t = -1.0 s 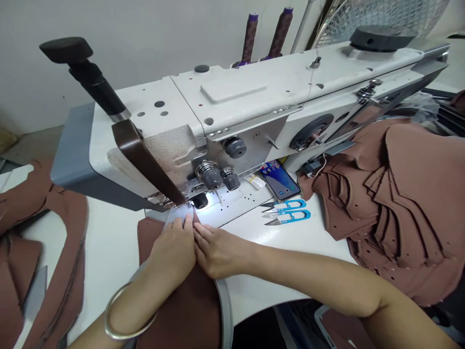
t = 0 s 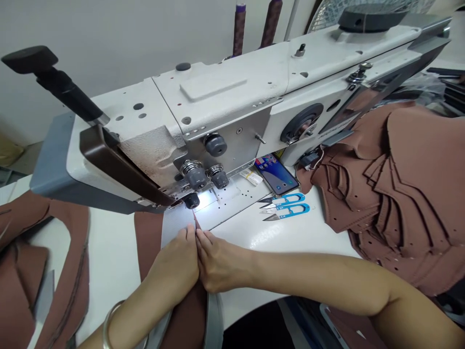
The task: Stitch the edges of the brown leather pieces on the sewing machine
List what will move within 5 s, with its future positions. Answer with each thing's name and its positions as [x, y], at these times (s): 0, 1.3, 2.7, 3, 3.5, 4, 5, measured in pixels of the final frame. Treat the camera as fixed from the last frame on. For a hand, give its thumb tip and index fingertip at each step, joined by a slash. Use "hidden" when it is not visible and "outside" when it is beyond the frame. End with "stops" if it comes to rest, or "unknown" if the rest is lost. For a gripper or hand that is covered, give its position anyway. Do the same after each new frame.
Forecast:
brown leather piece with gray edging: [185, 305] [184, 292] [176, 277] [175, 274] [166, 260] [156, 242] [151, 232]
left hand: [187, 246]/[193, 224] [183, 241]/[193, 219] [184, 230]/[193, 227] [174, 233]/[189, 220] [183, 228]/[193, 227] unknown
right hand: [199, 264]/[192, 250] [196, 255]/[194, 248] [196, 249]/[193, 240] [196, 253]/[194, 242] [194, 247]/[189, 234] [196, 248]/[189, 236] [198, 241]/[191, 231]

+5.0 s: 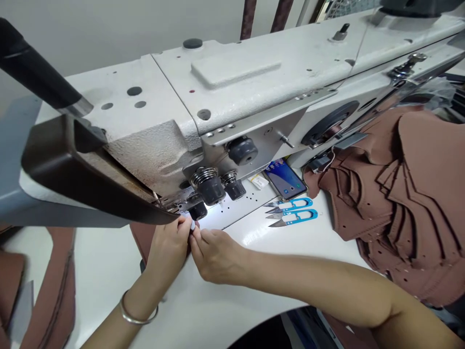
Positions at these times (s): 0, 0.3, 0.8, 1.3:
brown leather piece with gray edging: [147, 240] [142, 241] [139, 235] [134, 232]
left hand: [186, 225]/[191, 219] [183, 225]/[191, 221] [173, 225]/[180, 230] [177, 215]/[181, 219]
right hand: [199, 251]/[191, 239] [197, 254]/[190, 245] [195, 248]/[181, 234] [197, 250]/[182, 234]

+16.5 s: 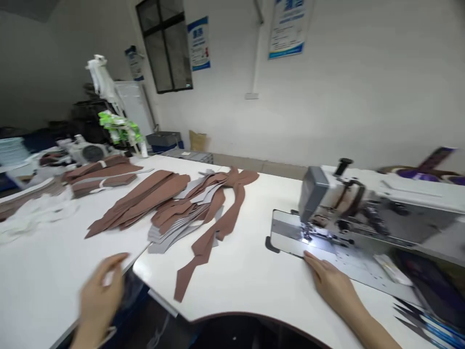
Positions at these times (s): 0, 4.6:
long forked brown leather strip: [212, 236] [230, 266]
right hand: [320, 269]/[303, 258] [269, 255]/[265, 242]

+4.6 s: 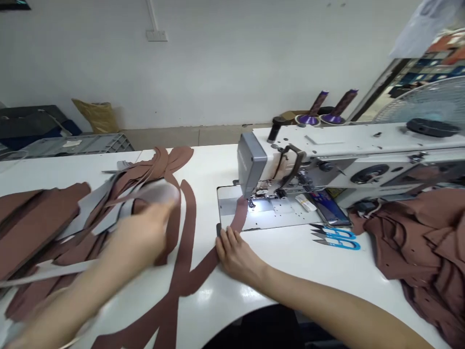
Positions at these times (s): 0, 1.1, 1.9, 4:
long forked brown leather strip: [185, 283] [227, 261] [231, 258] [220, 273]
wide brown leather panel with gray lining: hidden [192, 216] [200, 208] [163, 209]
right hand: [222, 250]/[216, 237] [238, 243]/[232, 230] [246, 245]/[242, 234] [246, 248]/[240, 234]

